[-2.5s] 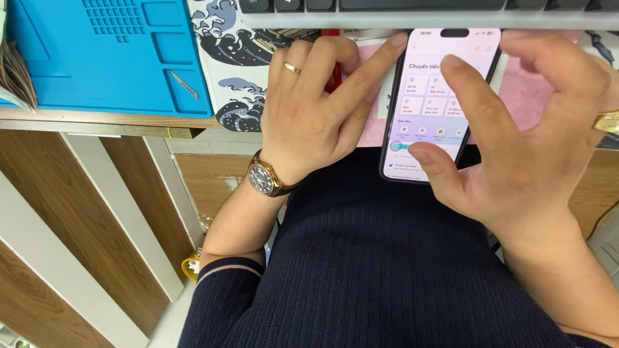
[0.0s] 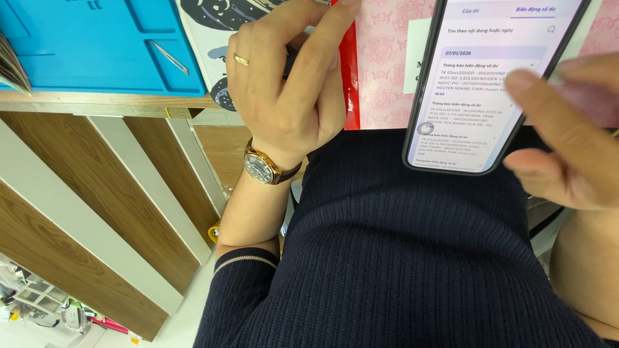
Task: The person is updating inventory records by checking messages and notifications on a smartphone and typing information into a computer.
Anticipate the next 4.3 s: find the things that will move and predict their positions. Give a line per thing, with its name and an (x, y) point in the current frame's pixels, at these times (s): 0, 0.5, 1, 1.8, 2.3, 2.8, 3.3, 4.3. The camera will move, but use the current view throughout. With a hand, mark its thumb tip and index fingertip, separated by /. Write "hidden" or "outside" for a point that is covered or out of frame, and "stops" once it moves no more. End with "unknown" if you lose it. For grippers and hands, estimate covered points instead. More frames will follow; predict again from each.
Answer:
left hand: (307, 44)/(347, 7) (299, 38)/(347, 1) (295, 38)/outside (300, 39)/outside (301, 36)/outside (304, 34)/outside (302, 32)/outside (303, 33)/outside
right hand: (521, 165)/(530, 70) (511, 179)/(531, 77) (513, 183)/(543, 67) (490, 196)/(501, 100) (524, 183)/(519, 68) (518, 197)/(524, 92) (544, 180)/(552, 44) (540, 198)/(548, 68)

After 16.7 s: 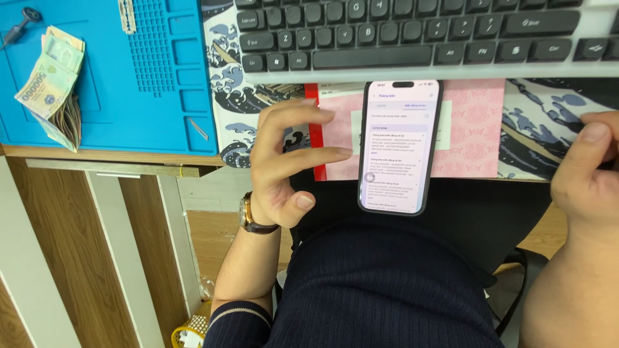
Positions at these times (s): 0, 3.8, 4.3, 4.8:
right hand: (596, 128)/(585, 119) (611, 130)/(600, 138) unknown

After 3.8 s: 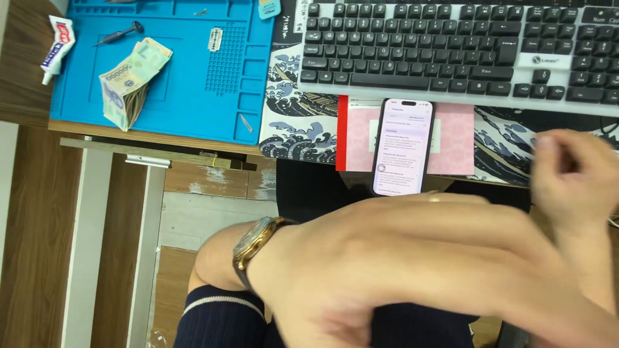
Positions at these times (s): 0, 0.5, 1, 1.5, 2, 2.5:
black smartphone: (402, 149) (402, 149) (402, 149) (403, 156) (393, 174) (369, 169)
left hand: (463, 259)/(511, 217) (342, 107)/(335, 81) (372, 146)/(370, 129) (361, 187)/(360, 157) (344, 196)/(352, 162) (312, 180)/(330, 169)

